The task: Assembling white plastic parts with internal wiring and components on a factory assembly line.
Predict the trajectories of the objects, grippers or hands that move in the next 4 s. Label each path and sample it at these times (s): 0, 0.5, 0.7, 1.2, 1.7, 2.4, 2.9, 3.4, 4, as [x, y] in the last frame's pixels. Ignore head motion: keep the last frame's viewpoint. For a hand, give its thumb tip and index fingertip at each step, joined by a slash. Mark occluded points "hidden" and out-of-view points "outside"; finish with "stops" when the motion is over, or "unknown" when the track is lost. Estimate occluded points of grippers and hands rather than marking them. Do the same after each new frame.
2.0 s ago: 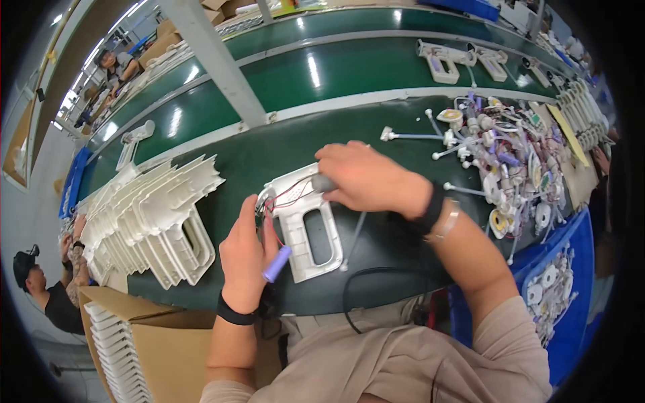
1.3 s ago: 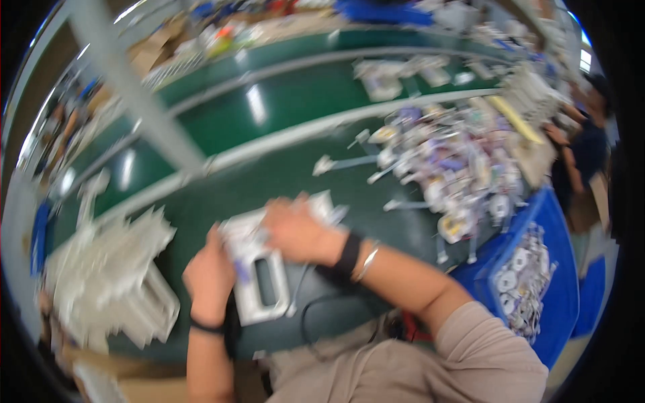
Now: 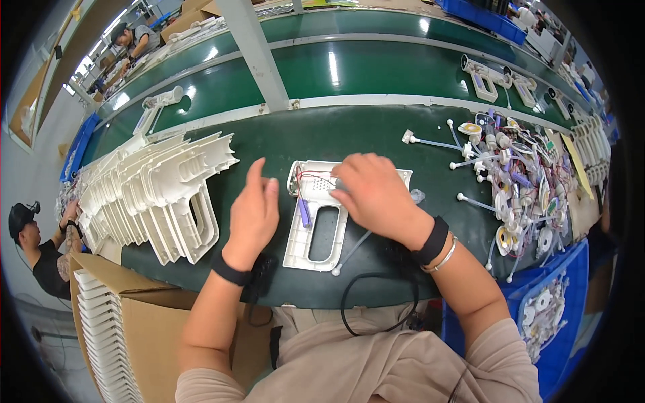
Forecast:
white plastic toy gun half-shell: [324, 199] [327, 199] [332, 196] [334, 199] [335, 200] [336, 201] [341, 201] [345, 204] [341, 198]
wired motor, battery and circuit assembly: [339, 185] [329, 186] [332, 184] [337, 184] [340, 185] [341, 185] [346, 184] [355, 187] [356, 185]
left hand: [276, 188]/[270, 171] [297, 206]/[295, 192] [301, 210]/[299, 197] [311, 218]/[308, 200] [310, 222]/[306, 209] [318, 234]/[312, 219] [326, 237]/[326, 215] [330, 242]/[326, 216] [318, 234]/[307, 200]
right hand: [338, 198]/[341, 177] [329, 189]/[314, 176] [323, 188]/[311, 182] [328, 190]/[317, 187] [329, 191]/[321, 189] [332, 198]/[328, 198] [336, 207]/[334, 203] [414, 222]/[412, 197] [412, 220]/[424, 193]

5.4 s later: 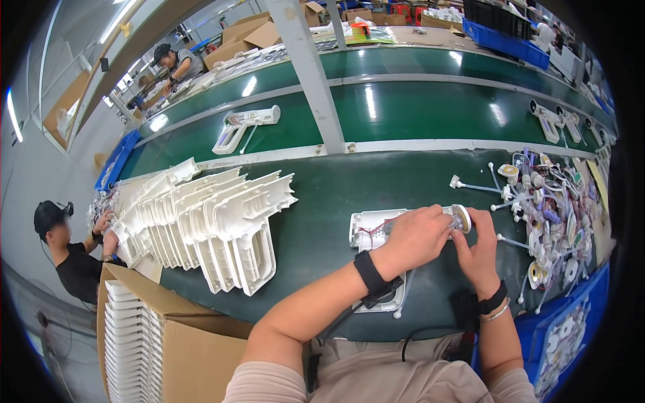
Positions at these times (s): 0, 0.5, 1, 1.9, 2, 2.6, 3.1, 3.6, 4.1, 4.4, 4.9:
white plastic toy gun half-shell: [388, 242] [391, 236] [397, 248] [405, 242] [406, 248] [406, 251] [406, 252] [407, 247] stops
wired motor, battery and circuit assembly: [403, 226] [402, 226] [404, 233] [417, 230] [429, 228] [428, 232] [425, 233] [416, 219] [415, 221] [416, 225] [422, 207]
left hand: [447, 232]/[447, 225] [383, 248]/[383, 200] [387, 258]/[386, 218] [400, 244]/[402, 212] [429, 231]/[430, 219] [427, 230]/[421, 233] [424, 227]/[426, 202] [395, 247]/[391, 235] [394, 244]/[394, 241] [379, 238]/[370, 222] [385, 219]/[380, 209]
right hand: [457, 229]/[465, 213] [456, 209]/[465, 209] [460, 223]/[469, 220] [461, 237]/[457, 225] [473, 228]/[467, 215] [455, 241]/[445, 229] [459, 247]/[451, 230] [426, 230]/[421, 213] [426, 228]/[424, 213] [426, 231]/[425, 215] [431, 218]/[434, 203]

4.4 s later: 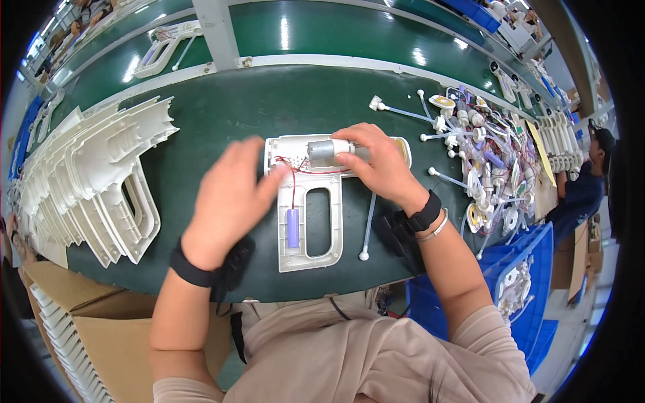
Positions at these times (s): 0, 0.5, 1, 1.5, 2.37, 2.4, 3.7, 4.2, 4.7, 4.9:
wired motor, battery and circuit assembly: [324, 152] [332, 129] [386, 86] [402, 79] [529, 140] [529, 140] hidden hidden hidden hidden
wired motor, battery and circuit assembly: hidden hidden hidden [515, 175] [515, 175] [515, 175] [507, 177] [582, 168] [598, 270] [601, 231]
left hand: [275, 169]/[263, 150] [281, 144]/[273, 131] [348, 54]/[343, 60] [473, 8]/[456, 3] [263, 118]/[263, 112] [259, 129]/[258, 121] [276, 206]/[279, 188] [298, 198]/[305, 178] [506, 140]/[564, 96] [517, 85]/[557, 76]
right hand: [338, 159]/[336, 139] [345, 143]/[348, 124] [406, 98]/[385, 90] [412, 110]/[398, 72] [550, 140]/[555, 135] [547, 136]/[549, 133] [500, 183]/[506, 151] unknown

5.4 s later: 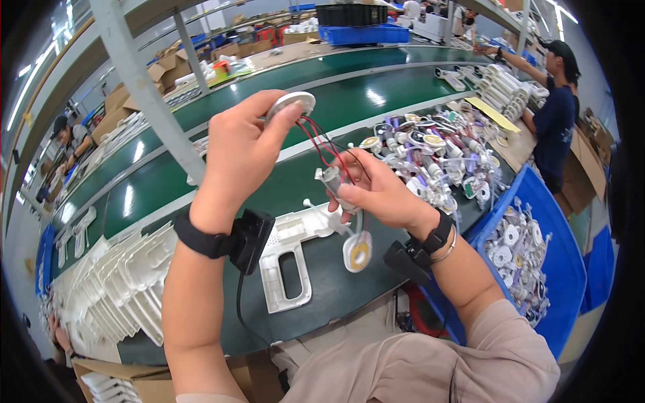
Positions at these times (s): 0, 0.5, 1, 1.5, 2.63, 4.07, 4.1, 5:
wired motor, battery and circuit assembly: [335, 183] [324, 188] [324, 201] [328, 220] [327, 230] [309, 219] [309, 218] [288, 231]
left hand: [297, 109]/[294, 101] [283, 135]/[274, 130] [289, 134]/[280, 136] [301, 156]/[290, 155] [301, 164]/[284, 170] [244, 234]/[255, 222] [254, 242]/[259, 224] [249, 247]/[240, 233]
right hand: [338, 185]/[324, 172] [328, 192]/[334, 181] [340, 214]/[330, 204] [338, 209]/[323, 204] [347, 217]/[350, 213] [323, 225]/[295, 187] [324, 225]/[296, 187] [292, 241]/[293, 228]

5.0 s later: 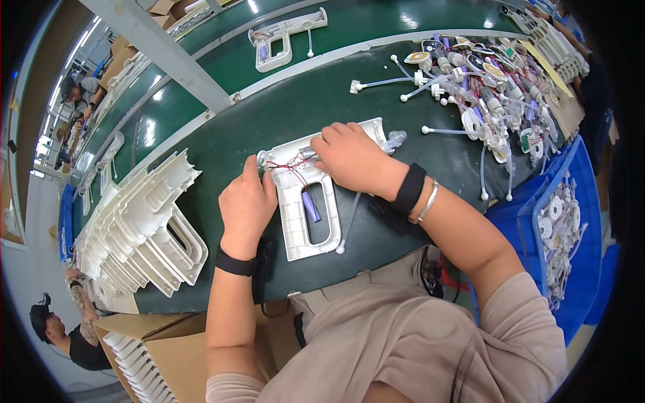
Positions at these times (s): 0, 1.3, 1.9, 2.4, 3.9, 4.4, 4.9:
wired motor, battery and circuit assembly: [314, 155] [319, 157] [323, 154] [327, 160] stops
left hand: [266, 175]/[254, 158] [311, 219]/[309, 202] [274, 189]/[273, 178] [257, 197]/[251, 183] [272, 205]/[259, 180] [272, 206]/[261, 180] [280, 198]/[271, 174]
right hand: [318, 167]/[321, 151] [321, 168]/[323, 150] [318, 166]/[316, 143] [294, 186]/[288, 180] [584, 101]/[587, 94] [590, 105]/[590, 93] [403, 132]/[406, 115]

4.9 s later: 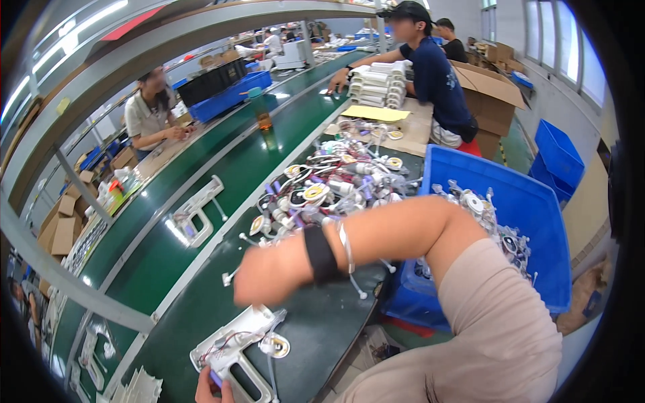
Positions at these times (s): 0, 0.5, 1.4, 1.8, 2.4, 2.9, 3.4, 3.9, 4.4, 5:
white plastic toy gun half-shell: [230, 351] [237, 353] [234, 353] [238, 348] [238, 359] [240, 357] [231, 368] stops
wired motor, battery and circuit assembly: [240, 340] [235, 343] [236, 340] [241, 337] [231, 347] [236, 343] [240, 339] [244, 357] stops
left hand: [223, 381]/[208, 368] [232, 388]/[215, 373] [226, 387]/[212, 375] [240, 385]/[226, 374] [243, 389]/[233, 378] [248, 387]/[233, 372] [233, 362]/[219, 343] [245, 352]/[241, 343] [247, 353]/[242, 346] [247, 358]/[242, 351]
right hand: [265, 305]/[263, 290] [238, 369]/[227, 368] [220, 365]/[220, 364] [220, 361]/[219, 359] [230, 357]/[230, 357] [233, 358]/[235, 359] [268, 322]/[254, 309] [280, 355]/[273, 342] [278, 356]/[271, 338] [284, 364]/[268, 349]

